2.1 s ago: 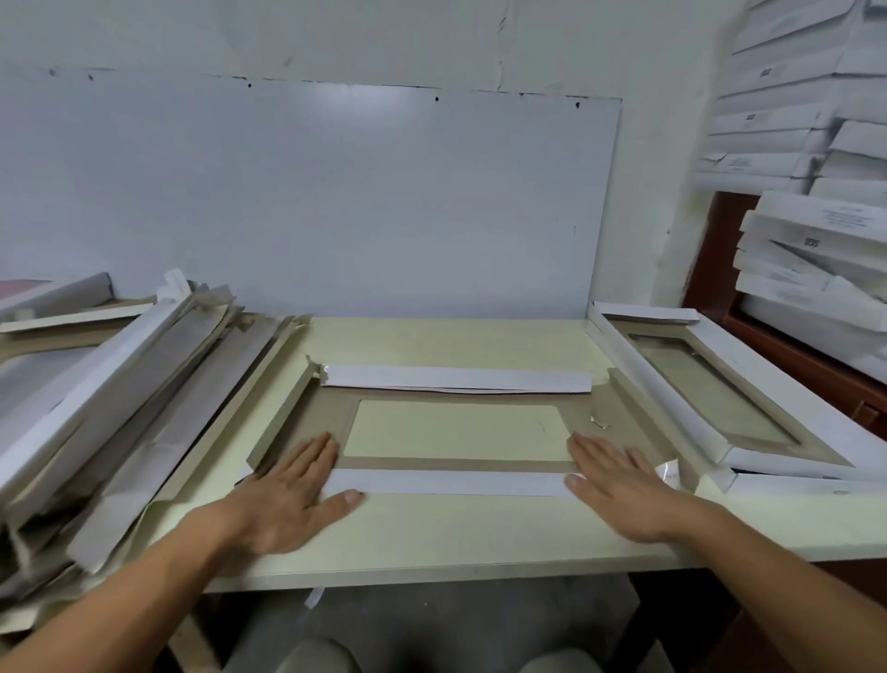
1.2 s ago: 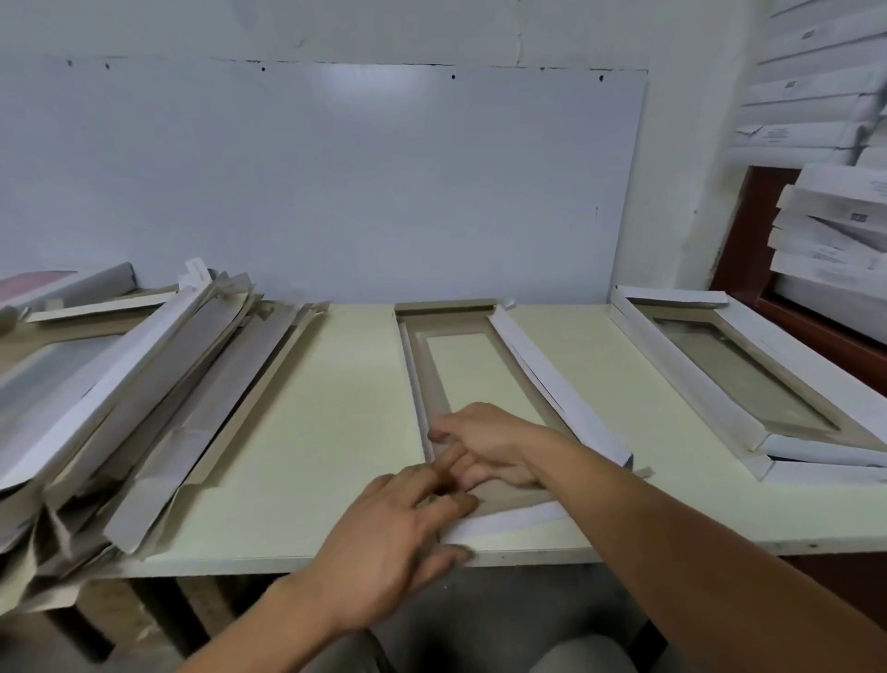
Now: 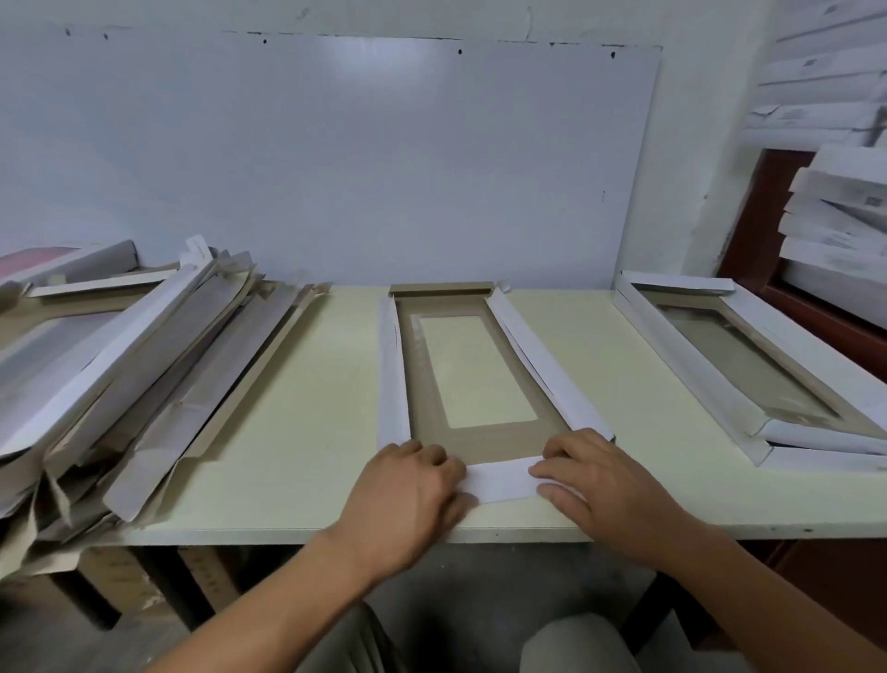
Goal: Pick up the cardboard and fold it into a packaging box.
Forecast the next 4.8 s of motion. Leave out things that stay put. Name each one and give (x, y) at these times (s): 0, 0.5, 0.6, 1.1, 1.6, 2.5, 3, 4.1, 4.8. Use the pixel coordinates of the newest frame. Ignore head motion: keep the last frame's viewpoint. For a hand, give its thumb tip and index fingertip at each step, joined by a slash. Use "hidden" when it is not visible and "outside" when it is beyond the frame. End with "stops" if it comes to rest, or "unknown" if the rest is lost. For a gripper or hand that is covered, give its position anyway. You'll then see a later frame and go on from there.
white cardboard box with window: (471, 375) (474, 369) (475, 368) (478, 369) (478, 368) (480, 408) (457, 373) (455, 374) (466, 374)
left hand: (466, 495)/(445, 486) (444, 437)/(454, 430) (501, 464)/(487, 437) (497, 541)/(453, 441) (378, 476)/(397, 443) (276, 396)/(321, 389) (496, 581)/(514, 522) (405, 466)/(423, 456) (462, 526)/(422, 432)
right hand: (543, 485)/(534, 475) (525, 440)/(490, 426) (505, 442)/(483, 416) (551, 445)/(546, 407) (463, 464)/(473, 452) (601, 432)/(586, 436) (410, 406)/(406, 420) (517, 450)/(511, 462) (520, 465)/(530, 431)

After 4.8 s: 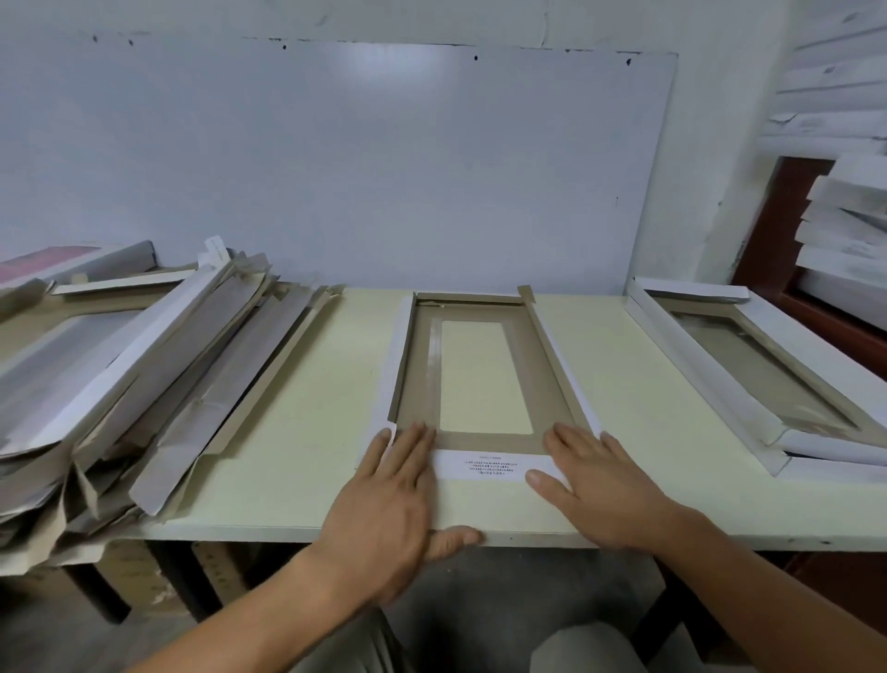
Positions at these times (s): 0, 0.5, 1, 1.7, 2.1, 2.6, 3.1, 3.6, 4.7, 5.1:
white cardboard box with window: (481, 377) (475, 381) (472, 385) (473, 386) (475, 387) (475, 387) (471, 383) (469, 398) (486, 388) (489, 396)
left hand: (477, 528)/(438, 435) (339, 472)/(385, 442) (374, 454)/(366, 475) (396, 471)/(383, 469) (382, 534)/(399, 473) (394, 428)/(382, 449) (392, 426)/(385, 431) (404, 513)/(428, 506) (480, 530)/(490, 513) (448, 541)/(459, 495)
right hand: (535, 469)/(544, 435) (445, 520)/(439, 477) (438, 560)/(432, 527) (603, 480)/(582, 470) (591, 481)/(572, 484) (561, 443)/(596, 475) (530, 483)/(538, 468) (512, 546)/(491, 497) (430, 404)/(438, 423) (534, 541)/(515, 504)

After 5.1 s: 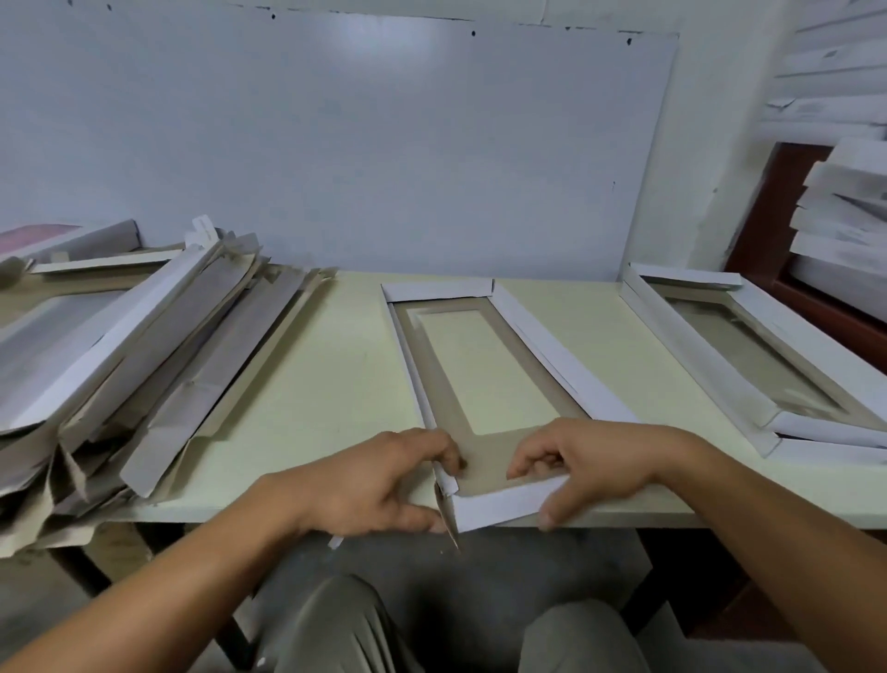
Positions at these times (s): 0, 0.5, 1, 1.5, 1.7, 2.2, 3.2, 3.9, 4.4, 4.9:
white cardboard box with window: (488, 377) (499, 387) (533, 378) (538, 368) (532, 365) (523, 366) (557, 372) (553, 373) (562, 367) (628, 339)
left hand: (446, 521)/(457, 476) (434, 483)/(410, 490) (508, 466)/(477, 484) (474, 447)/(471, 458) (474, 429)/(466, 444) (505, 451)/(469, 481) (511, 482)/(500, 493) (497, 455)/(524, 396) (508, 462)/(484, 484) (532, 487)/(540, 439)
right hand: (532, 521)/(513, 485) (575, 533)/(531, 518) (530, 470)/(520, 474) (563, 533)/(556, 446) (557, 493)/(554, 456) (550, 488)/(538, 451) (590, 482)/(587, 487) (546, 438)/(549, 453) (561, 511)/(557, 474) (704, 398)/(665, 411)

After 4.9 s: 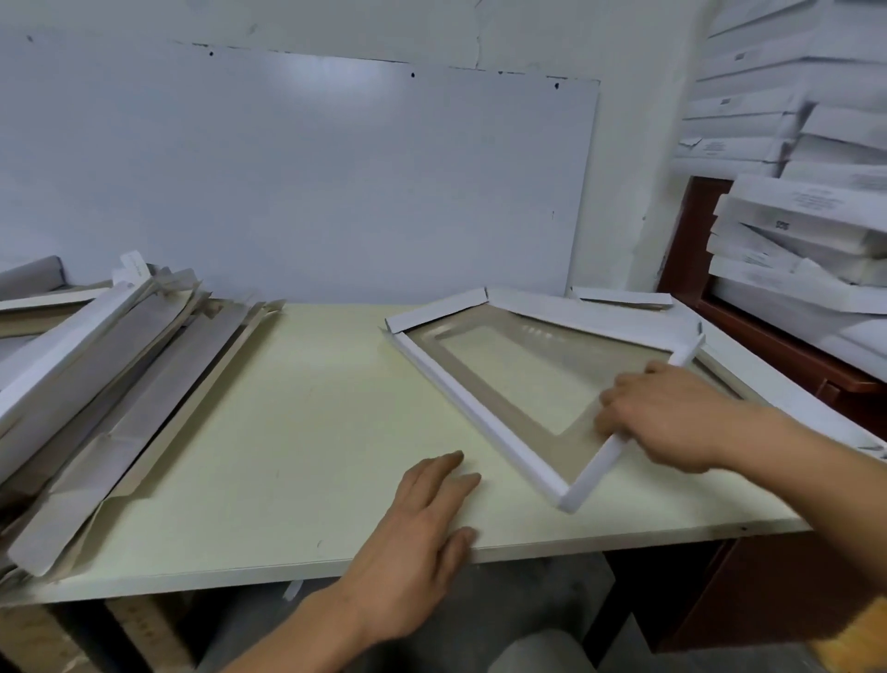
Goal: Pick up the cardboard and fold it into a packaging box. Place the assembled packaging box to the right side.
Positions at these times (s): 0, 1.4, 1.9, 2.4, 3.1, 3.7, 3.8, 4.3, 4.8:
white cardboard box with window: (534, 379) (656, 332) (652, 343) stops
brown and white cardboard box blank with window: (21, 361) outside outside outside outside (322, 428) (331, 427) (324, 436) (354, 423)
left hand: (475, 522)/(483, 471) (32, 359)/outside outside outside (105, 325)/(115, 314) (346, 527)/(338, 545) (357, 525)/(326, 531) (339, 525)/(291, 499) (375, 486)/(420, 441)
right hand: (636, 418)/(603, 433) (705, 426)/(705, 419) (555, 489)/(537, 453) (553, 489)/(539, 451) (544, 489)/(550, 416) (521, 501)/(498, 478) (520, 498)/(514, 494) (517, 481)/(546, 500) (517, 474)/(484, 442)

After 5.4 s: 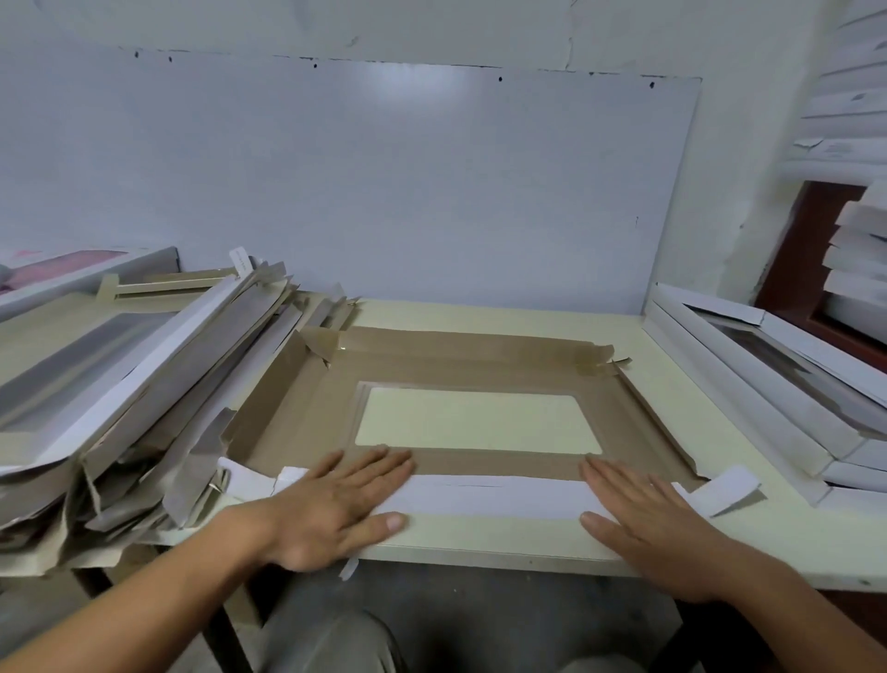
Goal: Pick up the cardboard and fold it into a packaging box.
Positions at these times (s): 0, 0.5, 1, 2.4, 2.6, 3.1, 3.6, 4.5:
brown and white cardboard box blank with window: (473, 422) (477, 420) (480, 420) (484, 418) (503, 405) (500, 398) (488, 399) (502, 400)
left hand: (398, 521)/(416, 460) (343, 495)/(366, 468) (356, 434)/(359, 438) (465, 508)/(454, 417) (550, 610)/(547, 498) (502, 609)/(520, 524) (496, 571)/(482, 509) (498, 513)/(484, 430)
right hand: (591, 514)/(583, 456) (630, 510)/(604, 470) (601, 459)/(581, 446) (596, 494)/(637, 490) (526, 490)/(557, 494) (441, 438)/(434, 447) (683, 416)/(606, 397) (513, 473)/(526, 469)

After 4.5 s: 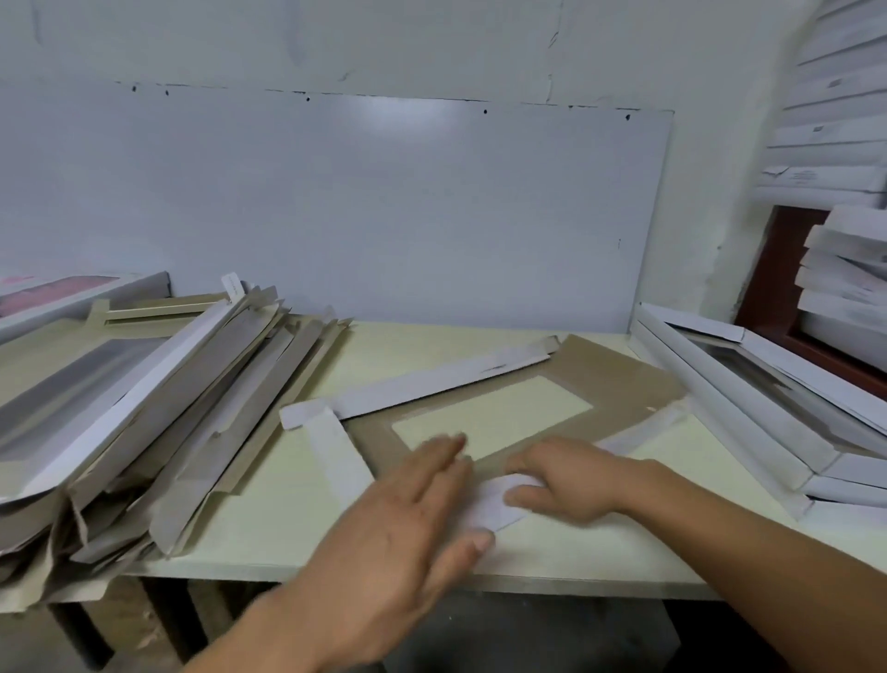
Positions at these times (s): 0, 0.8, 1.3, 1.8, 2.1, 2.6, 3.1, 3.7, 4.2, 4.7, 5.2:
brown and white cardboard box blank with window: (492, 420) (516, 437) (518, 438) (504, 443) (503, 445) (486, 432) (474, 415) stops
left hand: (486, 534)/(473, 451) (421, 537)/(404, 471) (392, 466)/(377, 474) (477, 485)/(471, 455) (436, 485)/(424, 437) (567, 594)/(573, 520) (441, 545)/(441, 544) (493, 541)/(476, 528) (421, 464)/(440, 460) (453, 521)/(428, 487) (365, 537)/(397, 461)
right hand: (503, 494)/(516, 490) (595, 485)/(595, 441) (632, 504)/(627, 513) (505, 506)/(496, 464) (619, 498)/(609, 459) (568, 527)/(603, 525) (497, 542)/(495, 522) (521, 542)/(511, 501) (541, 473)/(545, 492) (515, 499)/(521, 453) (474, 443)/(497, 481)

